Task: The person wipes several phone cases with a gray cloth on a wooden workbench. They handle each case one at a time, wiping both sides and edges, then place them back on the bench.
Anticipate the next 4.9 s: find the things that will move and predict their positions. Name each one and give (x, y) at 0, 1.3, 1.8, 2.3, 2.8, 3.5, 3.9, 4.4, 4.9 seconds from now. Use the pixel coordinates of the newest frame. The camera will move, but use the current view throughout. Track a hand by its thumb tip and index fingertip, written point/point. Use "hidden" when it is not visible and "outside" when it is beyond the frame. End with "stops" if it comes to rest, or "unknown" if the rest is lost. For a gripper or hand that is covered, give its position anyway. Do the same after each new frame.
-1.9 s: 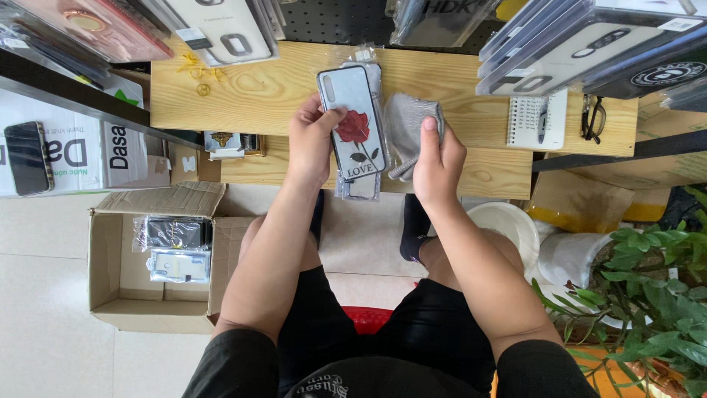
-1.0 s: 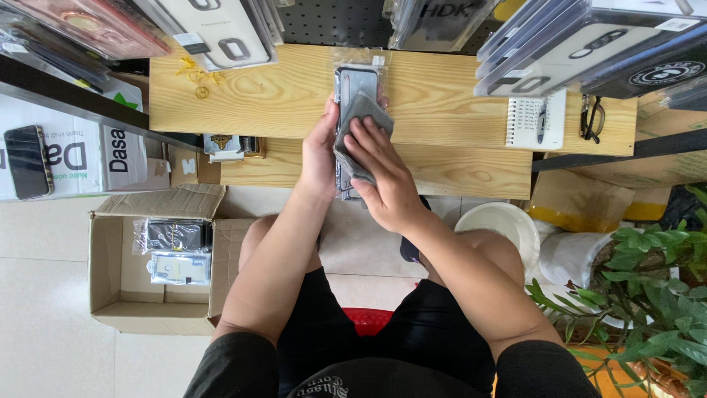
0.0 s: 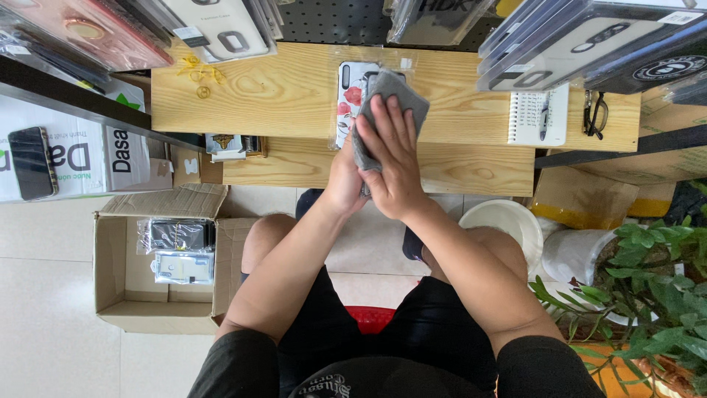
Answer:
red rose LOVE phone case in plastic sleeve: (370, 127) (372, 165) (376, 164) (381, 163) (386, 161) (369, 178) (382, 164) (364, 147) (359, 146)
gray cloth: (391, 116) (373, 137) (378, 139) (396, 126) (402, 133) (383, 133) (417, 118) (401, 123) (376, 114)
left hand: (357, 120)/(390, 108) (375, 131)/(385, 135) (385, 147)/(392, 123) (382, 153)/(402, 140) (399, 163)/(410, 159) (388, 161)/(398, 140) (390, 153)/(392, 113) (356, 125)/(350, 85) (364, 124)/(356, 86)
right hand: (357, 164)/(358, 119) (396, 169)/(374, 136) (357, 186)/(341, 149) (370, 158)/(363, 124) (407, 129)/(392, 125) (361, 170)/(349, 138) (420, 120)/(409, 95) (396, 114)/(397, 143) (379, 141)/(378, 109)

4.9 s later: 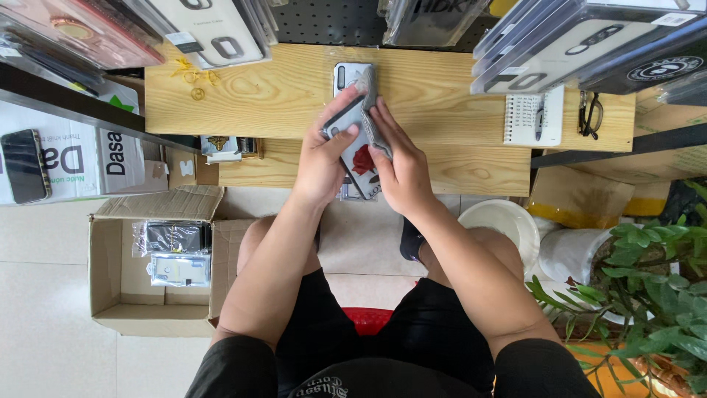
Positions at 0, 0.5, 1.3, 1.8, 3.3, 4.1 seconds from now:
red rose LOVE phone case in plastic sleeve: (356, 148) (348, 134) (330, 112) (342, 112) (341, 111) (354, 107)
gray cloth: (372, 116) (379, 130) (384, 149) (375, 158) (375, 154) (382, 130)
left hand: (360, 127)/(352, 88) (354, 125)/(343, 86) (335, 117)/(333, 107) (361, 120)/(358, 102) (359, 118)/(356, 105) (342, 110)/(360, 106)
right hand: (375, 143)/(374, 111) (380, 143)/(378, 114) (390, 120)/(386, 146) (388, 119)/(377, 135) (387, 125)/(377, 139) (350, 171)/(342, 141)

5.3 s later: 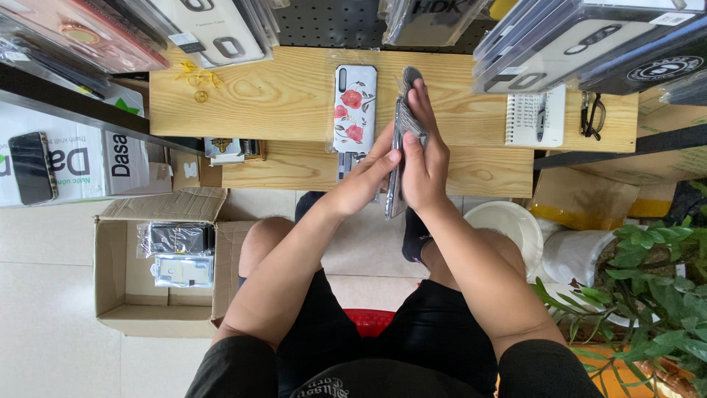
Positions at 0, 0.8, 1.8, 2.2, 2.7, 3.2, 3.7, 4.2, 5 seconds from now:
red rose LOVE phone case in plastic sleeve: (394, 155) (389, 152) (387, 148) (389, 148) (387, 164) (372, 144) (358, 132) (347, 113) (331, 85)
gray cloth: (410, 111) (399, 112) (409, 121) (421, 118) (386, 122) (392, 120) (377, 120) (394, 106) (360, 128)
left hand: (395, 151)/(398, 116) (392, 135)/(390, 100) (405, 155)/(386, 105) (404, 151)/(384, 108) (382, 135)/(371, 115) (354, 111)/(383, 112) (342, 100)/(363, 110) (381, 132)/(403, 106) (317, 106)/(319, 83)
right hand: (411, 130)/(411, 93) (401, 131)/(397, 97) (409, 125)/(406, 99) (437, 121)/(434, 92) (388, 132)/(382, 114) (374, 143)/(366, 121) (351, 159)/(348, 126) (402, 136)/(397, 94) (351, 160)/(342, 132)

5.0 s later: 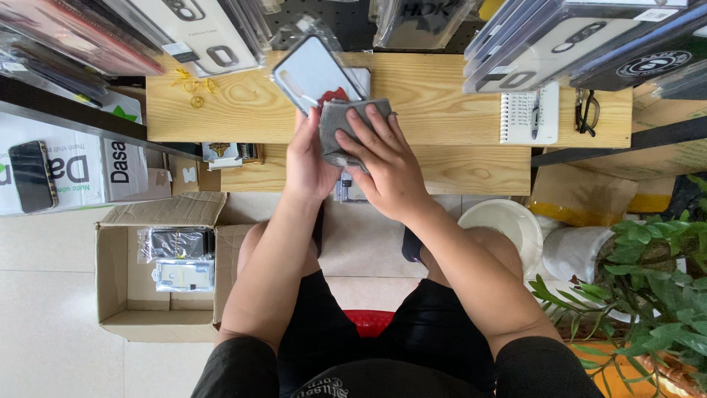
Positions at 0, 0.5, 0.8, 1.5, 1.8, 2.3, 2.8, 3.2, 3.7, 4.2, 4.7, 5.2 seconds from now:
red rose LOVE phone case in plastic sleeve: (324, 88) (317, 106) (320, 109) (329, 110) (339, 107) (311, 105) (378, 166) (393, 161) (353, 131) (379, 135) (341, 117) (335, 113)
gray cloth: (353, 130) (390, 132) (374, 152) (374, 159) (398, 149) (342, 154) (409, 108) (409, 102) (419, 118) (417, 123) (374, 150) (384, 146)
left hand: (310, 110)/(312, 86) (336, 122)/(323, 107) (347, 116)/(335, 98) (355, 120)/(345, 104) (361, 124)/(347, 107) (279, 115)/(344, 86) (364, 128)/(398, 128) (394, 152)/(398, 124) (342, 125)/(328, 95) (381, 143)/(376, 114) (340, 122)/(332, 101) (330, 113)/(324, 96)
right hand: (345, 163)/(335, 135) (410, 119)/(394, 128) (382, 132)/(365, 140) (391, 118)/(377, 133) (400, 116)/(394, 123) (322, 210)/(308, 175) (378, 157)/(378, 114) (424, 116)/(424, 81) (448, 96)/(426, 86) (427, 117)/(424, 88) (370, 128)/(372, 149) (390, 113)/(384, 129)

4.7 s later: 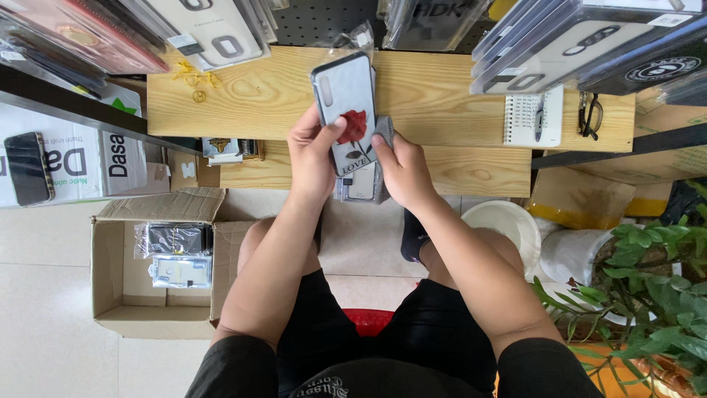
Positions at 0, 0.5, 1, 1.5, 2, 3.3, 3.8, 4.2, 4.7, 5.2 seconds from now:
red rose LOVE phone case in plastic sleeve: (347, 115) (341, 110) (363, 126) (362, 132) (363, 130) (371, 138) (352, 130) (320, 112) (310, 103) (311, 101)
gray cloth: (379, 149) (389, 146) (409, 130) (422, 121) (375, 116) (424, 114) (381, 121) (369, 137) (377, 154) (378, 151)
left hand: (345, 120)/(337, 98) (335, 111)/(330, 93) (357, 130)/(353, 106) (355, 132)/(354, 112) (352, 109)/(366, 94) (380, 120)/(366, 120) (357, 104)/(346, 109) (311, 84)/(307, 91) (295, 82)/(292, 91) (309, 89)/(294, 92)
right hand: (375, 127)/(376, 148) (396, 112)/(389, 128) (431, 100)/(416, 108) (458, 98)/(440, 96) (383, 147)/(371, 121) (446, 121)/(433, 107) (381, 142)/(378, 108) (369, 151)/(360, 125) (384, 144)/(374, 122) (391, 137)/(385, 160)

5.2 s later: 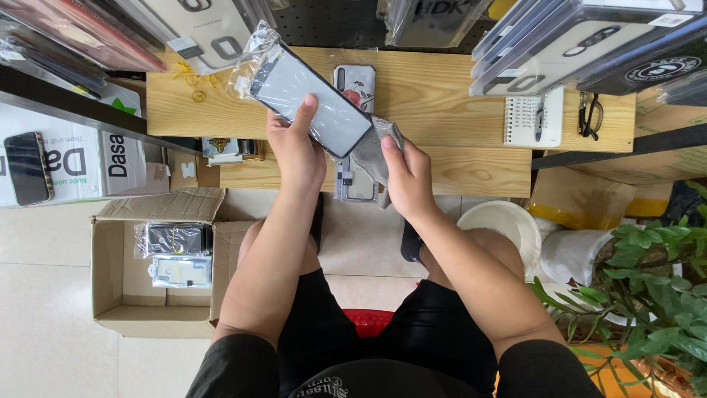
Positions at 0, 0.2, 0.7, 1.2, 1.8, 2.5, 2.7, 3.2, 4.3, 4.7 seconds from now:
red rose LOVE phone case in plastic sleeve: (312, 102) (328, 106) (336, 105) (350, 112) (329, 107) (344, 114) (330, 118) (345, 99) (364, 143) hidden
gray cloth: (378, 153) (389, 149) (374, 161) (395, 153) (366, 163) (409, 141) (374, 134) (375, 131) (388, 110) (394, 131)
left hand: (310, 90)/(295, 93) (331, 96)/(314, 93) (364, 111)/(346, 100) (374, 119)/(356, 105) (351, 110)/(336, 101) (358, 120)/(344, 98) (313, 104)/(321, 88) (322, 110)/(363, 100) (374, 151)/(384, 123) (375, 156)/(397, 139)
right hand: (392, 138)/(385, 161) (405, 127)/(398, 146) (389, 126)/(382, 148) (410, 114)/(398, 138) (373, 133)/(370, 159) (406, 139)/(400, 145) (379, 152)/(373, 138) (338, 185)/(333, 142) (378, 144)/(374, 111) (372, 149)/(362, 131)

